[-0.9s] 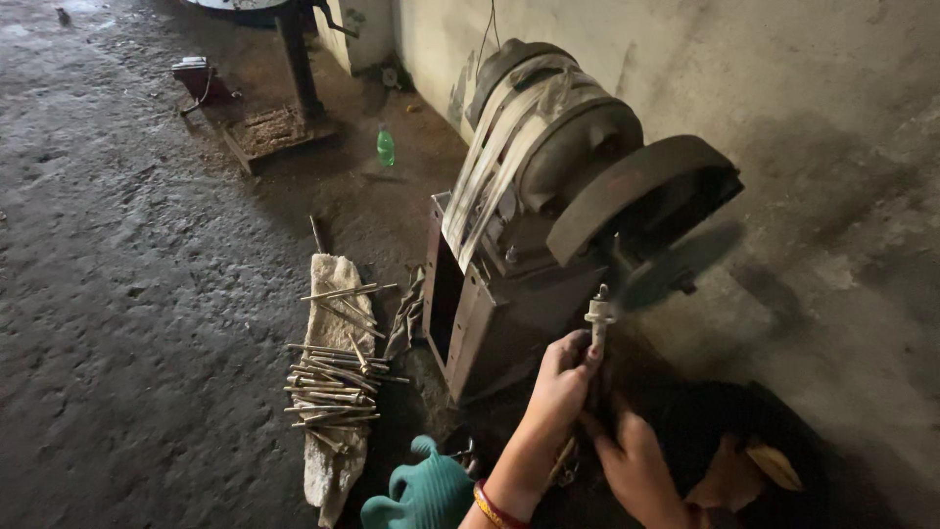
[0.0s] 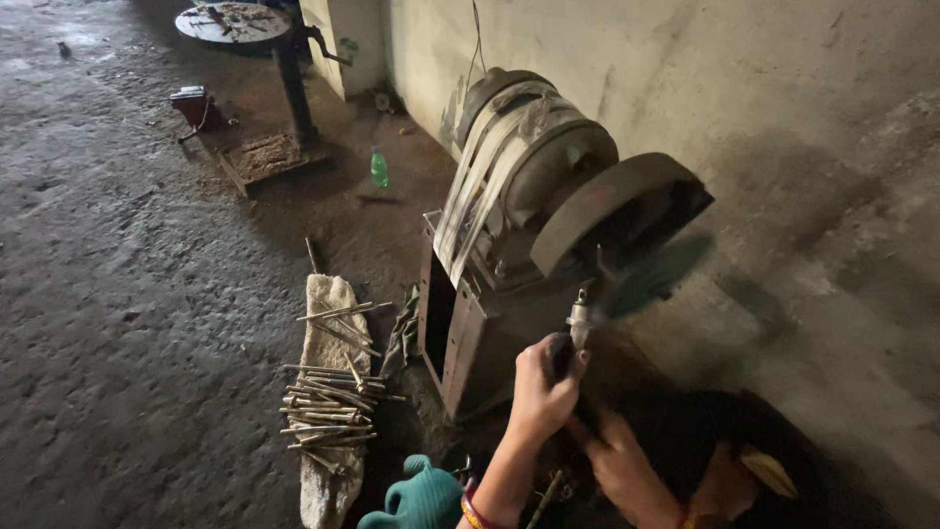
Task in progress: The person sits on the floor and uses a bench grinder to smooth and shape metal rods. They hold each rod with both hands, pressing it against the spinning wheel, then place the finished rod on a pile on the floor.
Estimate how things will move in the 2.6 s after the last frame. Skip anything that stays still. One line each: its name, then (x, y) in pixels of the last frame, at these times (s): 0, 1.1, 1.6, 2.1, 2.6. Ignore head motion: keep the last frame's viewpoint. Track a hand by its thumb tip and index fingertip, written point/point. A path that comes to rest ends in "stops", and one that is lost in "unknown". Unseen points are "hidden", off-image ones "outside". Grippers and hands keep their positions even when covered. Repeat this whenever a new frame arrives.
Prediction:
metal rod with a collar: (576, 347) (578, 356) (577, 353) (593, 368) (582, 358)
left hand: (583, 355)/(571, 361) (589, 362)/(583, 357) (589, 356)/(579, 359) (599, 359)/(595, 362) (593, 357)/(586, 362)
right hand: (571, 421)/(566, 398) (571, 433)/(563, 406) (583, 439)/(584, 418) (593, 441)/(592, 427) (582, 443)/(577, 424)

